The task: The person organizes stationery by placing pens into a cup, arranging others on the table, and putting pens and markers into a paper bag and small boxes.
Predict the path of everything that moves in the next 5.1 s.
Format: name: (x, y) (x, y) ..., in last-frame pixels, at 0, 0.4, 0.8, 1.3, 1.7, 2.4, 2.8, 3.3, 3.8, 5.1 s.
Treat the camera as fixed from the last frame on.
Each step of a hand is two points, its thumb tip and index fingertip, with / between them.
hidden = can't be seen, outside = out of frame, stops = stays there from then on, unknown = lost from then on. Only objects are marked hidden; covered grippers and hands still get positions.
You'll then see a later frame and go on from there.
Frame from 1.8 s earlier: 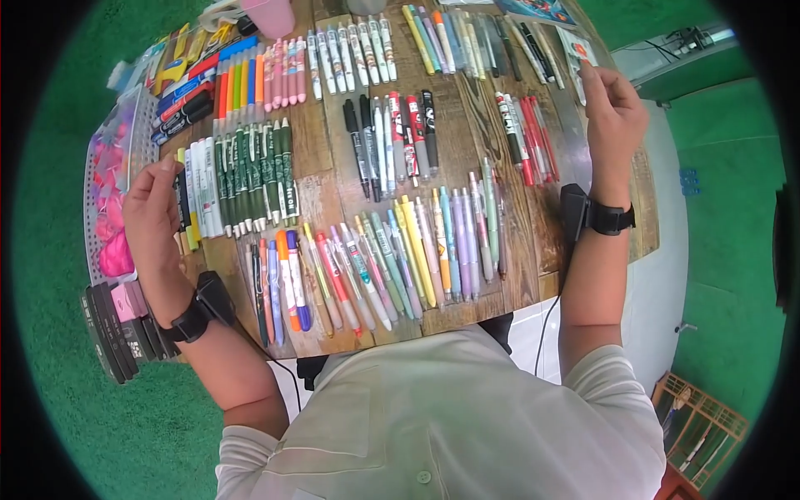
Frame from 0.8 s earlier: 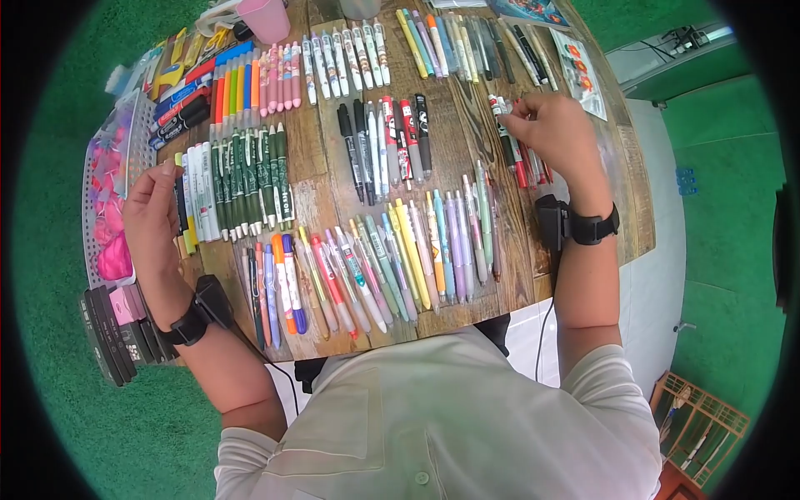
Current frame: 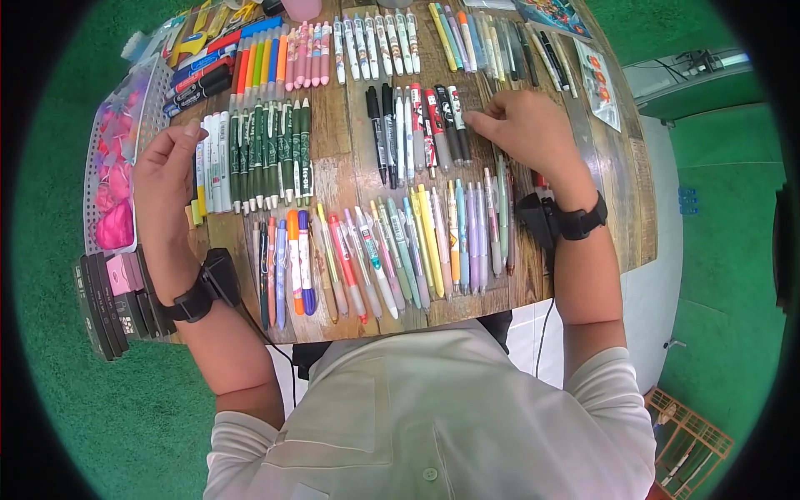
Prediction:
right hand: (473, 117)/(497, 120) (517, 88)/(526, 94) (568, 101)/(580, 113) (505, 175)/(523, 171) (497, 180)/(516, 171) (467, 232)/(441, 218) (461, 229)/(437, 219) (444, 236)/(420, 230) (433, 219)/(413, 219) (509, 121)/(500, 107)

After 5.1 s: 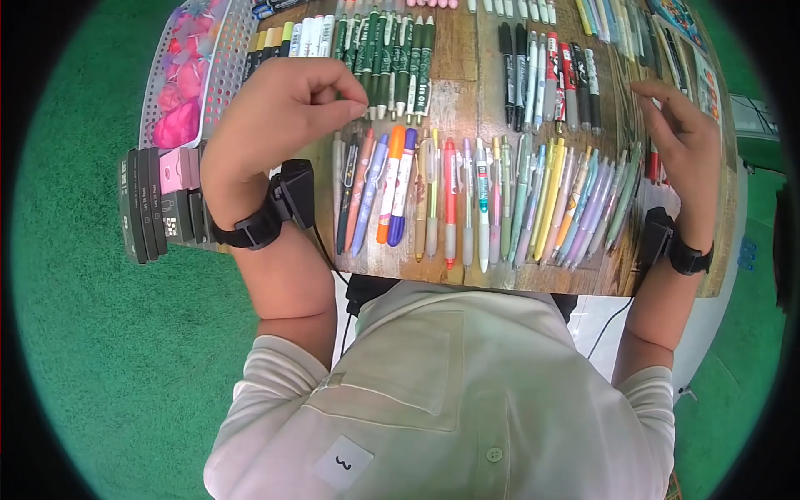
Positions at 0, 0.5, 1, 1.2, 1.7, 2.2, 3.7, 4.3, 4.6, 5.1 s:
bunch of white, black, pink and blue pens: (356, 192) (356, 192) (356, 192) (348, 203) (325, 195) (293, 191) hidden (301, 185) stops
pair of orange and purple markers: (396, 185) (396, 185) (396, 185) (396, 185) (396, 185) (396, 185) (396, 185) (368, 183) (367, 144) (367, 144)
left hand: (357, 115)/(358, 107) (350, 116)/(344, 114) (331, 153)/(321, 145) (353, 193)/(346, 181) (338, 200)/(321, 192) (303, 190)/(289, 176) (347, 181)/(329, 158) (377, 181)/(366, 168) (424, 187)/(412, 164) (436, 191)/(416, 141)
right hand: (647, 102)/(639, 86) (651, 100)/(644, 83) (657, 102)/(651, 86) (660, 103)/(653, 86) (661, 101)/(653, 85) (661, 101)/(654, 85) (674, 98)/(668, 82) stops

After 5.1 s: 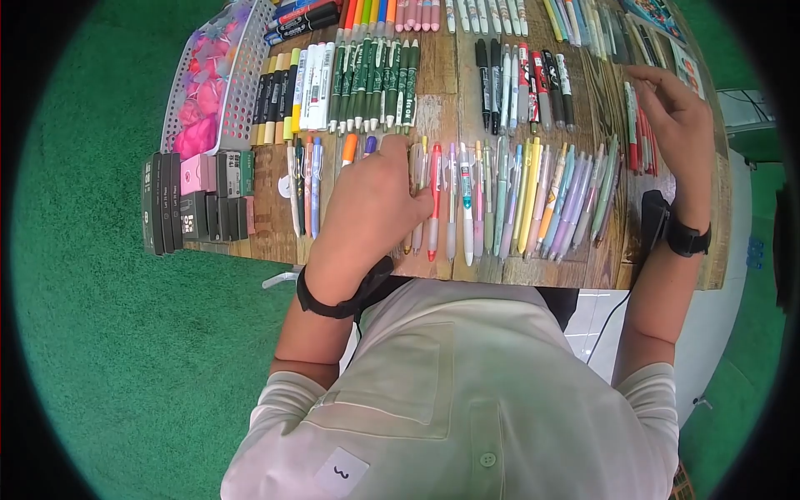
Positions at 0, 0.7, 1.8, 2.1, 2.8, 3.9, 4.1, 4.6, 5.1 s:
pair of yellow and tan pens: (416, 195) (417, 186) (390, 149) (388, 141) outside hidden hidden outside outside
left hand: (421, 190)/(403, 147) (422, 192)/(404, 148) (409, 139)/(415, 127) (409, 132)/(412, 115) outside unknown
right hand: (642, 83)/(634, 69) (641, 85)/(632, 69) (646, 86)/(638, 71) (647, 87)/(638, 71) (653, 90)/(648, 74) (661, 87)/(656, 76) (663, 86)/(660, 76) (661, 87)/(656, 76) (658, 86)/(654, 74)

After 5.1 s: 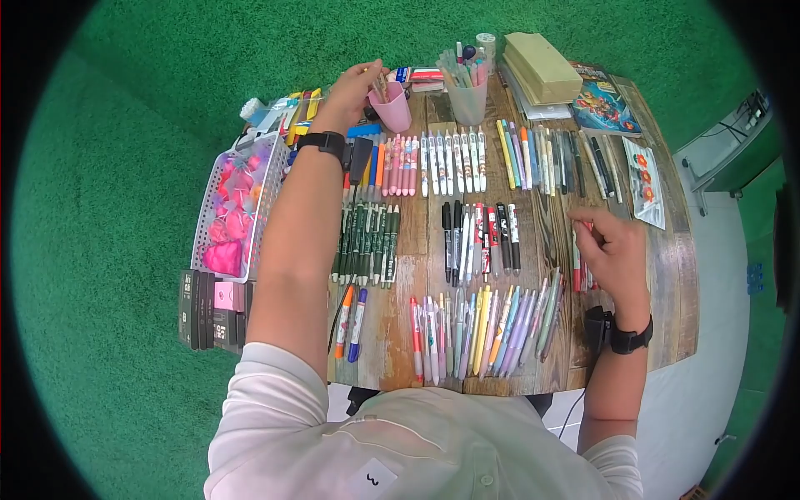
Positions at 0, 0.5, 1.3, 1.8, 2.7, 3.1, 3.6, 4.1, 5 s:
left hand: (378, 61)/(383, 66) (307, 35)/(308, 43) (422, 323)/(402, 306) (430, 312)/(411, 290) (430, 300)/(426, 293) (469, 297)/(468, 290) (474, 297)/(480, 284) (431, 261)/(424, 257) (430, 261)/(420, 259)

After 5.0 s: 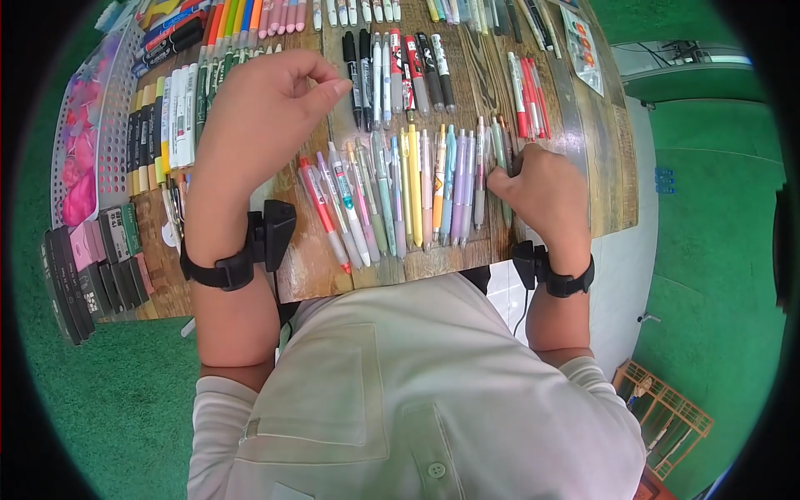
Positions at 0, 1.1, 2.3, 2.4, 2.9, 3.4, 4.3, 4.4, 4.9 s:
right hand: (501, 173)/(528, 173) (513, 49)/(521, 50) (538, 48)/(542, 56) (530, 56)/(534, 62) (478, 117)/(484, 114) (405, 144)/(429, 139) (425, 128)/(443, 132) (419, 135)/(438, 138) (417, 135)/(434, 135)

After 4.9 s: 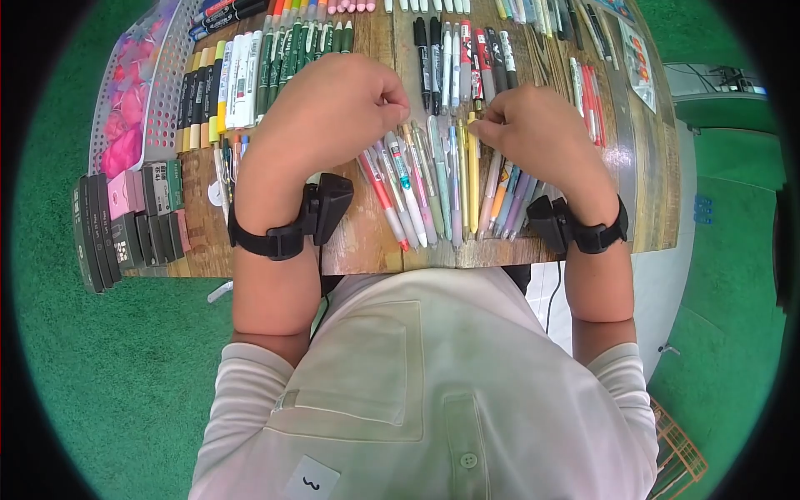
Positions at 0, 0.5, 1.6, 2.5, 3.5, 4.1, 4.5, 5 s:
blue and gray pen: (454, 185) (454, 185) (454, 185) (454, 179) (594, 134) (565, 177) (554, 176) (571, 148)
clear pen with gray grip: (546, 175) (546, 175) (546, 175) (546, 175) (546, 175) (546, 175) (552, 177) (573, 151)
left hand: (397, 111)/(390, 104) (381, 93)/(371, 91) (379, 102)/(373, 95) (399, 116)/(416, 100) (354, 142)/(399, 106) (378, 158)/(426, 104) (376, 155)/(415, 100) (491, 100)/(490, 75)
right hand: (485, 123)/(500, 127) (477, 134)/(489, 132) (432, 133)/(459, 128) (469, 226)/(489, 195) (599, 124)/(598, 135) (575, 171)/(580, 180) (555, 175)/(576, 180) (575, 156)/(584, 155)

